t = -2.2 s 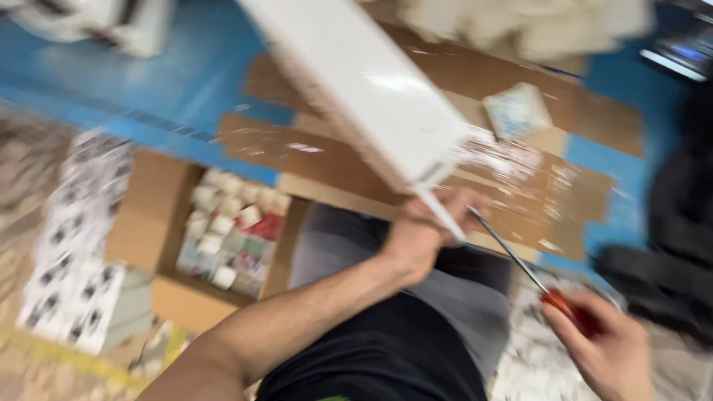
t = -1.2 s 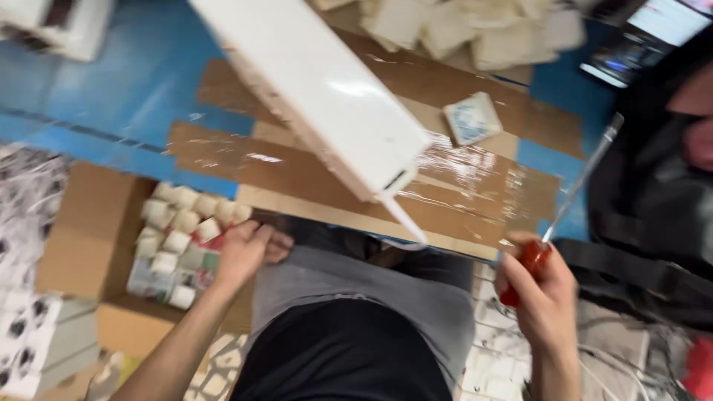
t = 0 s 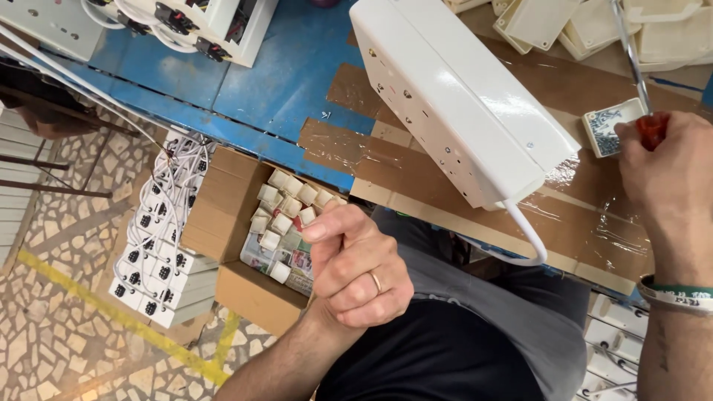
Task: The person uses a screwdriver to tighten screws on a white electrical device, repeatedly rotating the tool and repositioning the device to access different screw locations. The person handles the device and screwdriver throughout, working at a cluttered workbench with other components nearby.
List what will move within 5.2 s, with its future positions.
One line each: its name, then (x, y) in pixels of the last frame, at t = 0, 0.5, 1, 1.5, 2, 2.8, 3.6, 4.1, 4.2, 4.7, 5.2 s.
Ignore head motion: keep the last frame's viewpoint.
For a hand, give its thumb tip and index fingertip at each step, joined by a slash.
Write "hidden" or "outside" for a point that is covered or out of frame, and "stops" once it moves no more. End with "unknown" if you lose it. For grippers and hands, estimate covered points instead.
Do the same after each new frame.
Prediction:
red-handled screwdriver: (644, 100) (704, 145) (610, 260) (582, 267) (550, 367) (524, 339) (532, 341) (610, 328) (615, 319) (610, 294) (608, 293)
small metal screw: hidden hidden hidden hidden (458, 287) (471, 246) (474, 237) (542, 216) (543, 213) (528, 203) (532, 205)
left hand: (338, 207)/(308, 246) (331, 211)/(338, 200) (538, 309)/(552, 332) (517, 319)/(518, 322) (464, 246)/(478, 251) (459, 235)/(475, 243) (468, 247)/(486, 243) (479, 225)/(503, 255) (487, 217)/(518, 259) (487, 223)/(501, 251) (477, 252)/(481, 260)
right hand: (619, 129)/(641, 141) (649, 154)/(659, 167) (556, 311)/(553, 305) (537, 326)/(540, 311) (552, 400)/(554, 369) (524, 371)/(530, 356) (539, 370)/(529, 366) (611, 364)/(610, 344) (621, 352)/(626, 337) (616, 323)/(625, 312) (614, 325)/(638, 308)

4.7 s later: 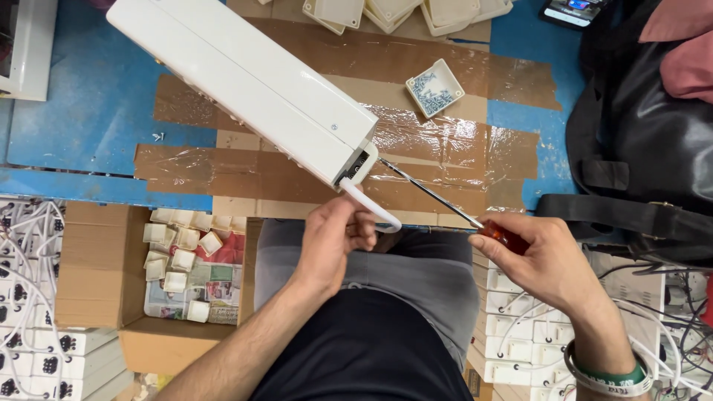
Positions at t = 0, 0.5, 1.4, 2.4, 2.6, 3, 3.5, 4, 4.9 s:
red-handled screwdriver: (466, 217) (462, 217) (461, 221) (462, 213) (465, 203) (463, 207) (463, 211) stops
white electrical device with cable: (245, 87) (245, 87) (245, 87) (253, 59) (255, 59) (255, 61) (244, 64) (252, 80) (251, 86)
left hand: (347, 191)/(371, 211) (350, 220)/(359, 226) (401, 177)/(420, 175) (363, 80)/(355, 87) (365, 83)/(358, 83) (362, 88)/(359, 87) (353, 93)/(351, 93) (341, 96)/(344, 103) (343, 97)/(341, 103)
right hand: (474, 241)/(482, 228) (471, 244)/(487, 221) (485, 252)/(492, 228) (481, 233)/(486, 235) (475, 230)/(491, 214) (480, 234)/(490, 217) (479, 236)/(486, 226) stops

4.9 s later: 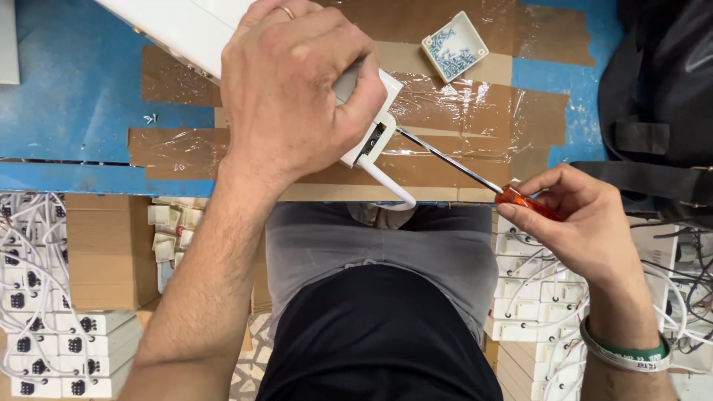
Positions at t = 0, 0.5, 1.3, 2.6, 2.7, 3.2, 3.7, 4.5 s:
red-handled screwdriver: (490, 186) (486, 185) (475, 197) (470, 203) (474, 200) (477, 192) (481, 186) (482, 194)
white electrical device with cable: (245, 56) (236, 46) (251, 85) stops
left hand: (356, 66)/(354, 73) (350, 56)/(354, 64) outside outside outside outside outside outside
right hand: (509, 207)/(520, 196) (505, 213)/(519, 196) (499, 219)/(504, 216) (501, 216)/(496, 214) (498, 221)/(491, 216) (498, 214)/(504, 201) (497, 215)/(507, 194) (502, 222)/(503, 205)

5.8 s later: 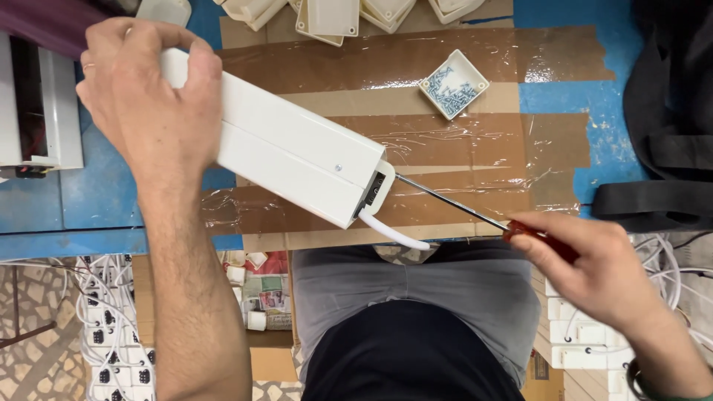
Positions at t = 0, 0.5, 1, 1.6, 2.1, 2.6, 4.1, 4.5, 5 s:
red-handled screwdriver: (495, 224) (497, 225) (495, 227) (495, 224) (499, 223) (499, 221) (488, 230) (481, 227) (475, 216)
white electrical device with cable: (267, 139) (266, 139) (266, 141) (269, 139) (268, 142) (266, 141) (270, 150) (259, 149) (219, 158)
left hand: (199, 66)/(194, 54) (203, 70)/(199, 61) (205, 72)/(196, 57) (206, 73)/(197, 59) (207, 72)/(197, 59) (202, 75)/(198, 65) (177, 98)/(160, 94) (151, 103)/(122, 92) (364, 248)/(341, 201)
right hand: (518, 244)/(514, 218) (533, 239)/(532, 235) (531, 235)/(532, 238) (519, 253)/(524, 241) (530, 249)/(525, 233) (532, 243)/(528, 231) (516, 243)/(509, 246) (501, 248)/(507, 226) (497, 247)/(507, 219)

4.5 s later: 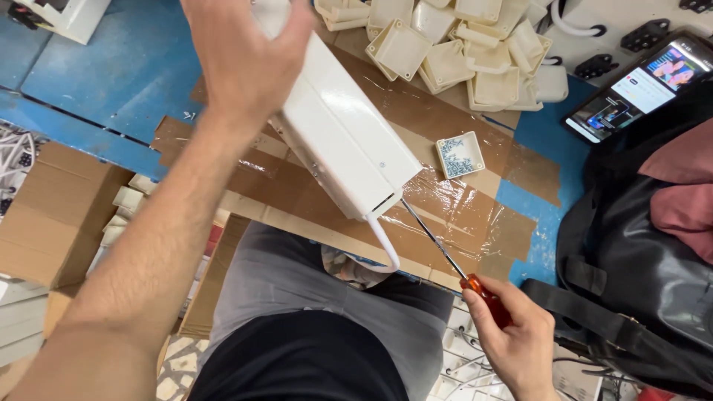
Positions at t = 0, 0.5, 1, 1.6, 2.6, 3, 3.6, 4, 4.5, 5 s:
red-handled screwdriver: (459, 272) (458, 261) (462, 259) (459, 260) (462, 262) (463, 259) (456, 255) (450, 270) (466, 278) (466, 281)
white electrical device with cable: (332, 117) (305, 101) (305, 101) (305, 101) (305, 101) (305, 101) (298, 99) (292, 137) (287, 134) (283, 137)
left hand: (300, 25)/(288, 2) (367, 245)/(372, 195) (376, 256)/(376, 186) (372, 256)/(372, 188) (374, 254)/(370, 196) (369, 252)/(364, 214) (347, 208)/(392, 140) (345, 230)/(374, 155) (312, 223)/(353, 202) (300, 222)/(352, 204)
right hand: (470, 294)/(479, 279) (467, 291)/(483, 272) (469, 289)/(486, 267) (481, 282)/(472, 279) (483, 274)/(472, 276) (480, 276)/(474, 274) (472, 280)/(488, 262) (474, 291)/(471, 280) (480, 308)/(497, 287) (480, 308)/(491, 292)

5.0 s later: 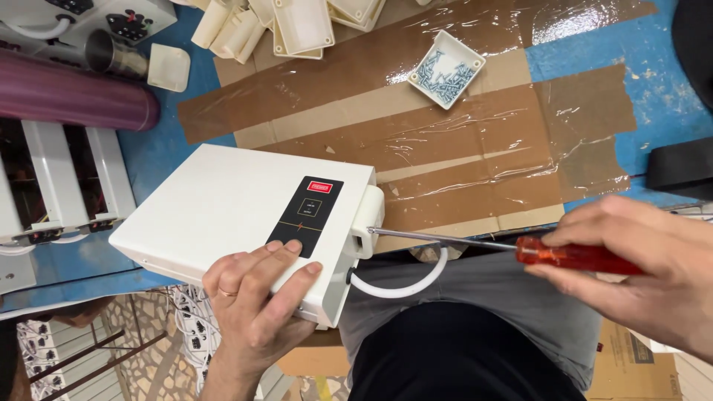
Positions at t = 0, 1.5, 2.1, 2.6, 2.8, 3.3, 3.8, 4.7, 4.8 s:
red-handled screwdriver: (507, 247) (506, 231) (476, 223) (481, 207) (507, 174) (492, 187) (500, 170) (516, 142) (526, 135)
white electrical device with cable: (251, 225) (239, 212) (206, 167) (221, 165) stops
left hand: (301, 294)/(315, 269) (314, 288)/(314, 226) (308, 233)/(227, 181) (413, 171)/(440, 159) (405, 167)/(433, 159) (402, 161)/(428, 153) (401, 161)/(430, 147) (393, 157)/(424, 136) (393, 159)/(426, 136)
right hand: (539, 274)/(549, 244) (531, 238)/(531, 251) (495, 237)/(504, 231) (500, 226)/(514, 217) (570, 197)/(553, 185) (519, 218)/(539, 191) (544, 204)/(545, 173) (593, 168)/(580, 134) (604, 148)/(574, 134)

